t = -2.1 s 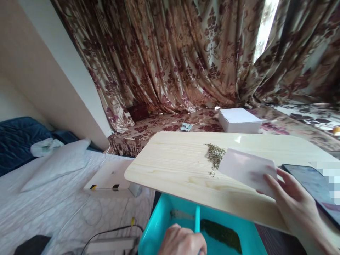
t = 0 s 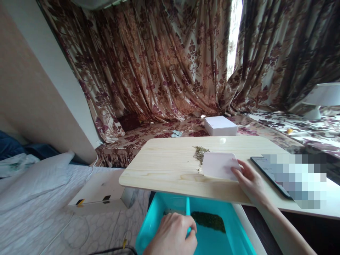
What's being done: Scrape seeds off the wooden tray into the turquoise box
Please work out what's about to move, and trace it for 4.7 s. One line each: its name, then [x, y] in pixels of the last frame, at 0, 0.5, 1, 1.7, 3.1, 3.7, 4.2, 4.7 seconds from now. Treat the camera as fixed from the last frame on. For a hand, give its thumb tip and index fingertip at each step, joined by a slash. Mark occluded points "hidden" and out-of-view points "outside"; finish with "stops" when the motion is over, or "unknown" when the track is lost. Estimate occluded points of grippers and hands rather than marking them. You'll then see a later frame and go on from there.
translucent white plastic scraper: [220, 166] [217, 165] [218, 164] [220, 167] [227, 171] [221, 168] [215, 179] [218, 171]
turquoise two-compartment box: [189, 228] [189, 230] [188, 230] [188, 231] [188, 234] [211, 238] stops
left hand: [189, 231]/[196, 234] [189, 230]/[196, 232] [189, 230]/[195, 232] [188, 229]/[195, 232] [189, 230]/[194, 234] [213, 242]/[213, 246] [216, 245]/[215, 246] [217, 244]/[215, 247]
right hand: [231, 167]/[231, 161] [228, 167]/[227, 160] [228, 166]/[228, 161] [230, 168]/[232, 165] [237, 177]/[239, 172] [229, 173]/[231, 170] [225, 184]/[223, 180] [229, 176]/[229, 172]

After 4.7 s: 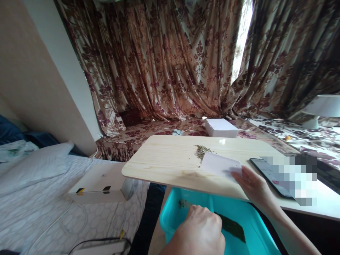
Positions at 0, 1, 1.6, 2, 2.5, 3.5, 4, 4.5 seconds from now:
translucent white plastic scraper: [220, 166] [220, 166] [217, 160] [216, 161] [215, 160] [210, 163] [218, 170] [215, 179]
turquoise two-compartment box: [212, 227] [208, 223] [197, 222] [184, 218] [184, 218] [184, 223] stops
left hand: [217, 230]/[215, 234] [209, 227]/[209, 230] [197, 225]/[201, 228] [182, 214]/[188, 218] [183, 214]/[189, 218] [183, 213]/[188, 219] stops
right hand: [231, 171]/[230, 169] [230, 172]/[226, 168] [225, 164]/[222, 162] [225, 165]/[222, 161] [225, 164]/[221, 161] [221, 166]/[217, 164] [229, 174]/[227, 173] [228, 184]/[225, 181]

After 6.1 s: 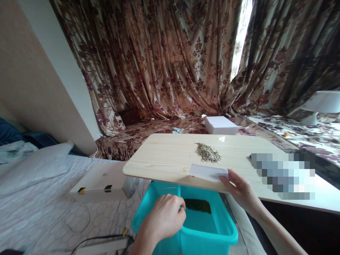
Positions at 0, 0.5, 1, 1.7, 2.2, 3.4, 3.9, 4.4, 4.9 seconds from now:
translucent white plastic scraper: [209, 173] [220, 174] [223, 161] [217, 170] [215, 171] [223, 164] [239, 157] [237, 159] [233, 161]
turquoise two-compartment box: [182, 217] [182, 217] [211, 223] [213, 224] [213, 224] [207, 206] [205, 210] [203, 214] [203, 222]
left hand: [181, 207]/[186, 212] [182, 208]/[186, 213] [214, 223]/[211, 227] [216, 225]/[213, 227] [217, 224]/[212, 227] [212, 222]/[212, 222] unknown
right hand: [220, 177]/[218, 176] [234, 180]/[232, 178] [234, 166]/[230, 163] [227, 174]/[228, 178] [226, 176]/[225, 178] [232, 172]/[231, 171] [249, 165]/[248, 163] [248, 165]/[246, 161] [245, 167]/[242, 162]

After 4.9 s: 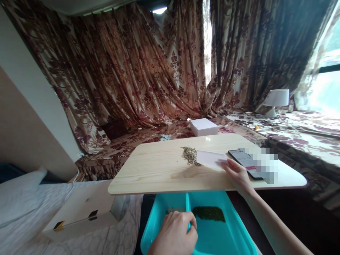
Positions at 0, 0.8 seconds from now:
translucent white plastic scraper: [211, 160] [219, 162]
left hand: [189, 227]/[197, 230] [183, 225]/[190, 226]
right hand: [221, 163]/[219, 159] [229, 164]/[228, 162]

